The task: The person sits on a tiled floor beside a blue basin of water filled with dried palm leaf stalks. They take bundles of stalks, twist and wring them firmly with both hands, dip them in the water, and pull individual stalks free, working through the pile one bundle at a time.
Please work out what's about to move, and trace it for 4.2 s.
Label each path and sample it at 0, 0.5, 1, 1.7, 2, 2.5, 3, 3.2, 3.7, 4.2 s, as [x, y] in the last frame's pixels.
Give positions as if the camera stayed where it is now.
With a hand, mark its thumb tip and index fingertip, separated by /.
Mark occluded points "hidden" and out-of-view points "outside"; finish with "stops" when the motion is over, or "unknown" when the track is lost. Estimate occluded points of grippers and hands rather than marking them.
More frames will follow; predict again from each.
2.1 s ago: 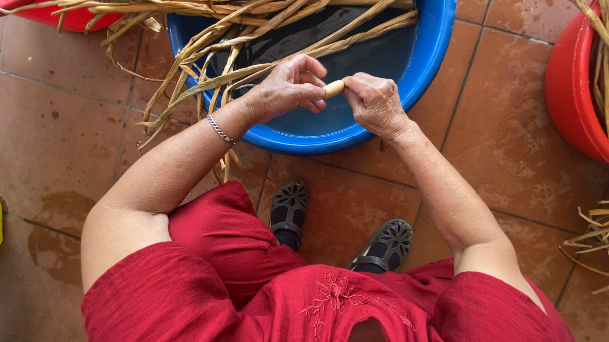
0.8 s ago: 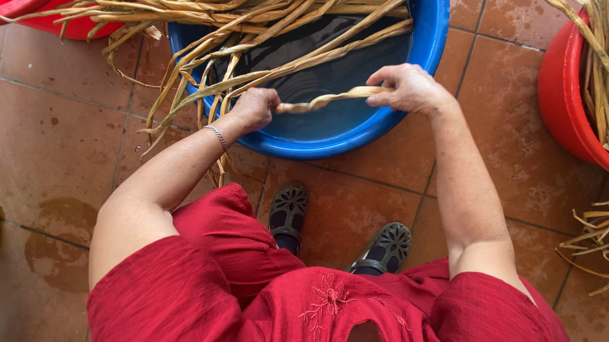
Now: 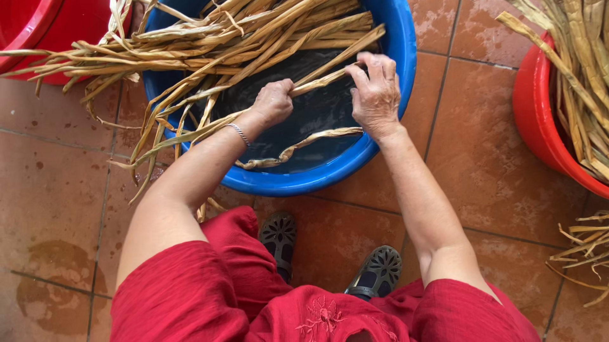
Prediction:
tan dried palm stalk: [314, 85] [301, 78] [306, 104] [308, 106] [308, 104] [309, 111] [315, 114] [313, 103] [315, 113] [323, 119]
left hand: [288, 96]/[294, 93] [279, 80]/[280, 78] [291, 94]/[302, 63] [286, 103]/[286, 101] [294, 104]/[292, 102] [286, 101]/[300, 87] [303, 114]/[301, 119] [301, 102]/[295, 100] [300, 111]/[299, 106] [323, 122]/[328, 100]
right hand: [354, 91]/[349, 70] [337, 108]/[337, 96] [332, 112]/[321, 106] [335, 104]/[333, 102] [328, 106]/[324, 95] [325, 117]/[321, 119] [333, 102]/[331, 104] [330, 106]/[324, 92] [331, 108]/[327, 106] [330, 106]/[328, 107]

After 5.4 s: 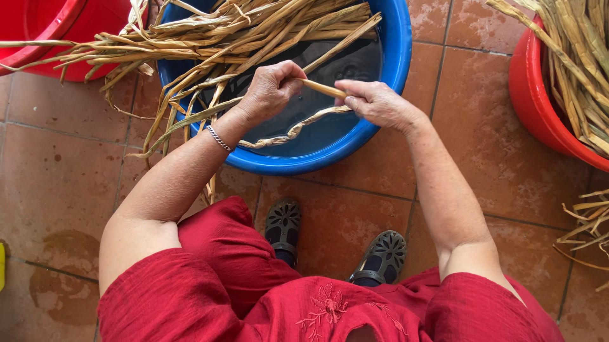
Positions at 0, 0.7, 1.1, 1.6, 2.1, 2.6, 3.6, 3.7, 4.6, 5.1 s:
tan dried palm stalk: [321, 88] [320, 86] [321, 85] [322, 90] [325, 106] [315, 106] [295, 122] stops
long dried palm stalk with greenish tip: [312, 66] [312, 66] [312, 66] [312, 66] [312, 66] [312, 66] [316, 79] [314, 81] [311, 76] [311, 66]
left hand: [302, 82]/[302, 79] [295, 87]/[304, 76] [308, 81]/[309, 87] [312, 89]/[306, 90] [328, 109]/[330, 99] [316, 98]/[313, 98] [317, 91]/[313, 74] [313, 88]/[311, 78] [300, 84]/[299, 72] [290, 61]/[299, 47]
right hand: [346, 98]/[338, 85] [340, 93]/[336, 100] [333, 90]/[333, 87] [332, 92]/[331, 95] [330, 103]/[331, 105] [319, 106]/[319, 110] [333, 116]/[331, 108] [340, 102]/[338, 96] [345, 79]/[342, 75] [337, 86]/[326, 84]

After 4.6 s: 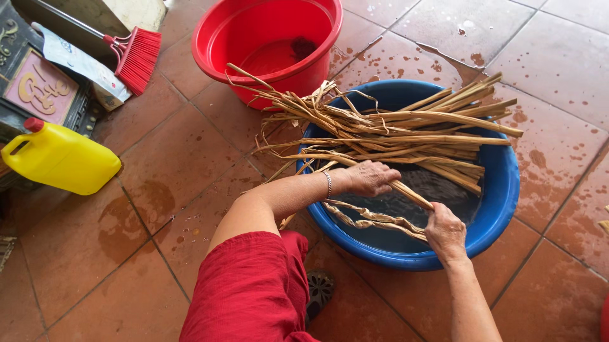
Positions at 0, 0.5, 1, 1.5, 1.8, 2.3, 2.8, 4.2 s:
long dried palm stalk with greenish tip: [404, 190] [410, 183] [417, 194] [415, 185] [421, 193] [423, 200] [420, 203] [418, 191]
left hand: [391, 190]/[395, 182] [394, 170]/[408, 165] [398, 193]/[397, 195] [403, 177]/[408, 169] [406, 189]/[406, 187] [418, 200]/[429, 199] [421, 209]/[423, 204] [401, 173]/[409, 171]
right hand: [431, 208]/[430, 204] [422, 210]/[412, 203] [440, 197]/[437, 197] [424, 201]/[422, 199] [437, 196]/[437, 200] [432, 200]/[430, 199] [426, 205]/[422, 205] [433, 211]/[428, 209]

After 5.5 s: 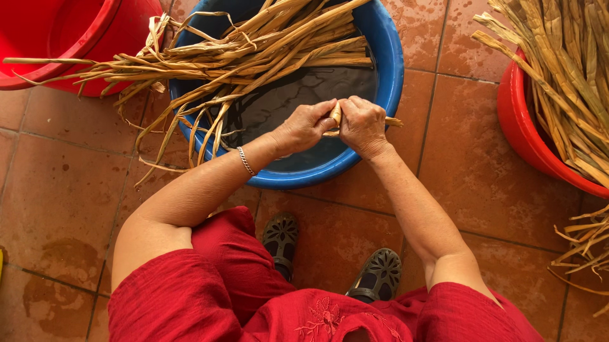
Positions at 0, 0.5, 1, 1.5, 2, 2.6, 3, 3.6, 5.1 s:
tan dried palm stalk: [289, 151] [289, 151] [289, 151] [303, 151] [299, 129] [319, 90] [320, 96] [315, 110] [354, 105]
tan dried palm stalk: [300, 134] [300, 134] [300, 134] [303, 147] [300, 128] [324, 90] [327, 95] [321, 105] [356, 103]
long dried palm stalk with greenish tip: [336, 114] [324, 119] [314, 114] [301, 145] [296, 128] [323, 93] [326, 99] [320, 105] [353, 106]
left hand: [337, 119]/[341, 103] [327, 120]/[324, 116] [300, 111]/[300, 107] [287, 168]/[287, 142] [271, 147]/[269, 132] [330, 101]/[325, 98] [336, 108]/[335, 115] [327, 101]/[332, 102] [348, 121]/[341, 124]
right hand: [340, 105]/[341, 109] [329, 115]/[327, 119] [328, 120]/[323, 111] [332, 154]/[317, 131] [335, 128]/[333, 126] [346, 77]/[355, 65] [332, 74]/[337, 65] [343, 70]/[334, 64] [421, 51]/[407, 60]

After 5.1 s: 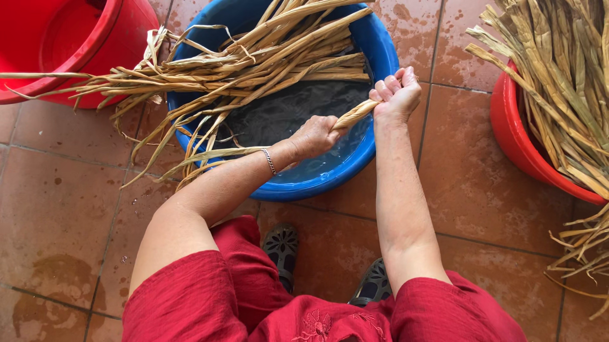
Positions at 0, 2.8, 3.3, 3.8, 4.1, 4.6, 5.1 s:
tan dried palm stalk: [354, 117] [258, 104] [205, 109] [244, 105] [245, 113] hidden hidden
tan dried palm stalk: [354, 114] [261, 102] [208, 106] [246, 99] [254, 102] [280, 106] [291, 96]
long dried palm stalk with greenish tip: [350, 115] [256, 100] [202, 104] [239, 100] [234, 106] hidden hidden
right hand: [416, 61]/[402, 71] [257, 116]/[253, 132] [236, 151]/[240, 162] [283, 120]/[281, 116] [298, 112]/[297, 107] [304, 106]/[301, 101] [308, 112]/[300, 108]

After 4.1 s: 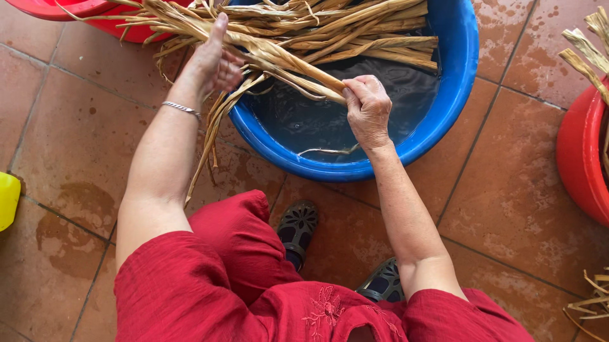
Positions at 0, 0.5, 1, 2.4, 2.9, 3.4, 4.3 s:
tan dried palm stalk: [303, 68] [329, 78] [346, 70] [365, 95] [362, 97] [347, 72] [349, 88]
left hand: [221, 15]/[239, 61] [310, 84]/[320, 56] [321, 58]/[332, 45] [359, 108]/[370, 84] [362, 102]/[362, 95] [328, 66]/[331, 64] [330, 89]/[337, 69]
right hand: [346, 89]/[346, 83] [355, 83]/[354, 77] [358, 91]/[351, 85] [373, 85]/[371, 83] [366, 90]/[364, 90] [364, 95]/[363, 80] [368, 97]/[363, 95]

